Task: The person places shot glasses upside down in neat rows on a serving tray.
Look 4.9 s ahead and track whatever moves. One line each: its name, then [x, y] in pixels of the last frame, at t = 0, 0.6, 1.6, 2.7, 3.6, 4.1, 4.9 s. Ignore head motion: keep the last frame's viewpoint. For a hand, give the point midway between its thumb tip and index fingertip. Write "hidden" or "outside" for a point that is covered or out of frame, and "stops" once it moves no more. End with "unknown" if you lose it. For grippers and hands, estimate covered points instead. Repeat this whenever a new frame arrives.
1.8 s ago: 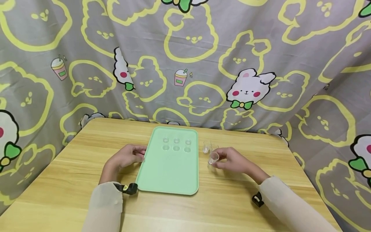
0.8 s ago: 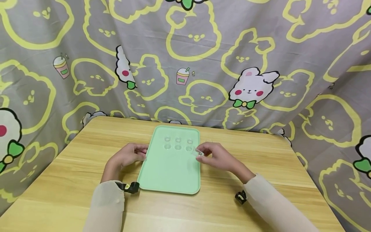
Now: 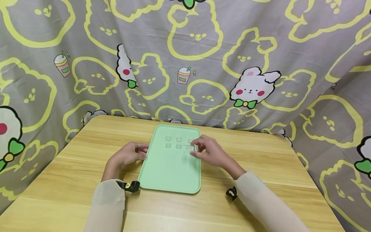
right hand: [191, 151] [191, 150] [187, 152] [191, 148] [220, 140] [220, 150] [215, 154]

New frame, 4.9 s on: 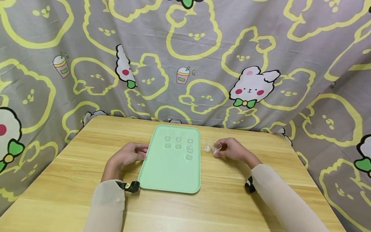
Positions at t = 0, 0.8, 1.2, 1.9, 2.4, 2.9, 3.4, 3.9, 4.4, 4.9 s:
clear shot glass: [217, 149] [220, 136] [213, 132] [192, 133] [184, 136] [181, 140] [179, 141] [178, 144] [178, 149] [178, 151]
right hand: [215, 153] [218, 141] [211, 138] [192, 136] [185, 139] [182, 141] [180, 141] [178, 144] [175, 148] [175, 151]

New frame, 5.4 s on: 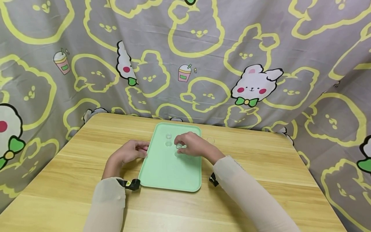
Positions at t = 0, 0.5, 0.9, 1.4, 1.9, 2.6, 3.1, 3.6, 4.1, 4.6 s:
clear shot glass: [209, 147] [209, 147] [209, 147] [209, 147] [209, 147] [210, 144] [210, 143] [211, 141] [210, 134] [198, 129]
right hand: [176, 150] [178, 145] [189, 140] [207, 137] [212, 139] [211, 145] [208, 147] [209, 146] [208, 138] [197, 135]

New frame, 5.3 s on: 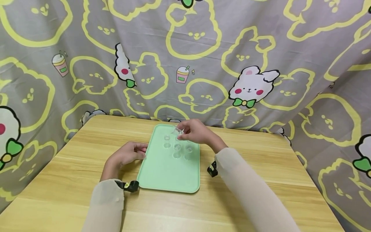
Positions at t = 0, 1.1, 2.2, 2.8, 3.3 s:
clear shot glass: [178, 131] [168, 140] [166, 149] stops
right hand: [177, 135] [166, 140] [162, 150] [162, 150] [167, 143]

